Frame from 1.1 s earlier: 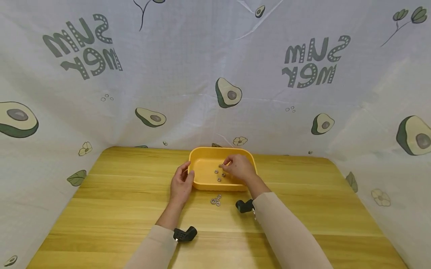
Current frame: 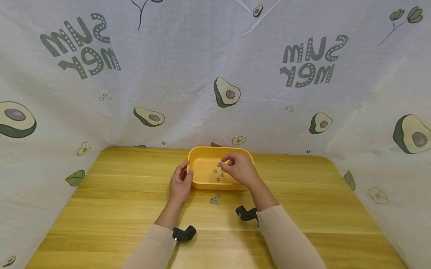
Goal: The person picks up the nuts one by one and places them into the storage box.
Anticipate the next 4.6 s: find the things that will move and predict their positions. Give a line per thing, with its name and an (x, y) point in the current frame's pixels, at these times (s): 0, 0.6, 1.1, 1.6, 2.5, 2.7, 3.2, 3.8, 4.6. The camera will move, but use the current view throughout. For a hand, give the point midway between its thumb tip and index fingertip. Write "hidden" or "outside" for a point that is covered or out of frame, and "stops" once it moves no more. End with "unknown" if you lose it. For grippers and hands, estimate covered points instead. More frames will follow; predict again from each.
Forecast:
right hand: (228, 165) (227, 183) (227, 203) (226, 207) (226, 206) (226, 206) (226, 206) (224, 204) (225, 201)

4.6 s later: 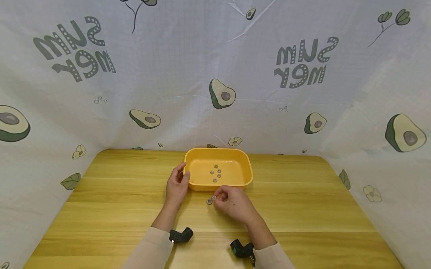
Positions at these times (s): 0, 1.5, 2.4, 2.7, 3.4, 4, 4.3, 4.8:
small metal nut: (214, 197) (213, 165) (208, 164) (207, 165) (211, 172) stops
right hand: (222, 202) (221, 166) (215, 165) (214, 166) (216, 162) (216, 160) (219, 165) (224, 180)

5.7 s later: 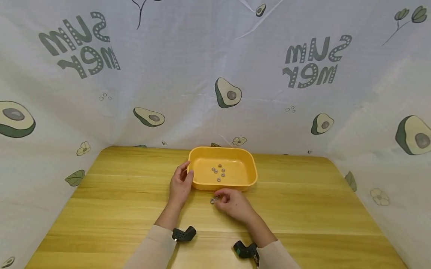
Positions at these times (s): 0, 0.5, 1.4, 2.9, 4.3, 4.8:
larger metal nut: (213, 201) (213, 202) (213, 203) (227, 179) (220, 165) (218, 170)
right hand: (221, 203) (218, 205) (220, 206) (235, 182) (227, 161) (228, 161)

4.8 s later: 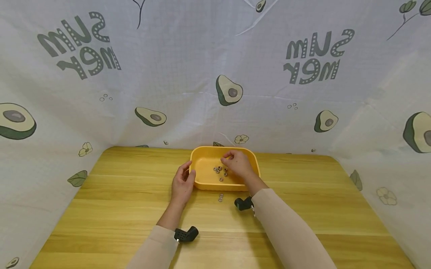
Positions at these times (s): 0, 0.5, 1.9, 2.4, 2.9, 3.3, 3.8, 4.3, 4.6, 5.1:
right hand: (230, 160) (232, 156) (229, 174) (229, 189) (228, 204) stops

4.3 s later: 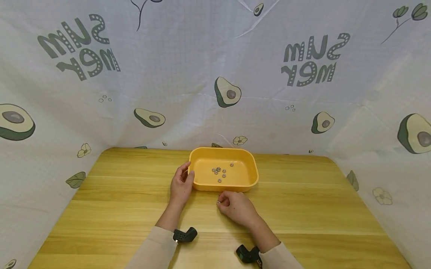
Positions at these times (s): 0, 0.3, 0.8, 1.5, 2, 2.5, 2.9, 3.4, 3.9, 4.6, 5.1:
small metal nut: (218, 203) (218, 203) (219, 201) (224, 192) (221, 179) (214, 170) (211, 169) (209, 169) (208, 174) stops
right hand: (226, 206) (227, 207) (227, 205) (232, 197) (229, 183) (222, 173) (219, 171) (217, 170) (218, 169) (219, 172) (223, 187)

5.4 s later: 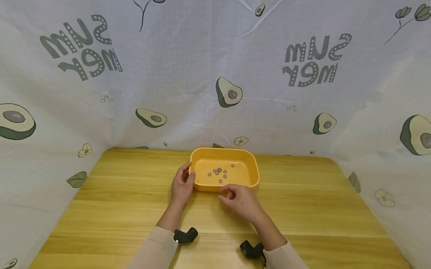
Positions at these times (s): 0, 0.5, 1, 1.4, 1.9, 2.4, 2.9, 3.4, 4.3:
small metal nut: (221, 197) (221, 197) (220, 201) (218, 205) (219, 200) (224, 189) (223, 176) (218, 171) (214, 178)
right hand: (227, 198) (228, 203) (226, 205) (226, 209) (226, 203) (232, 193) (230, 179) (227, 174) (222, 172)

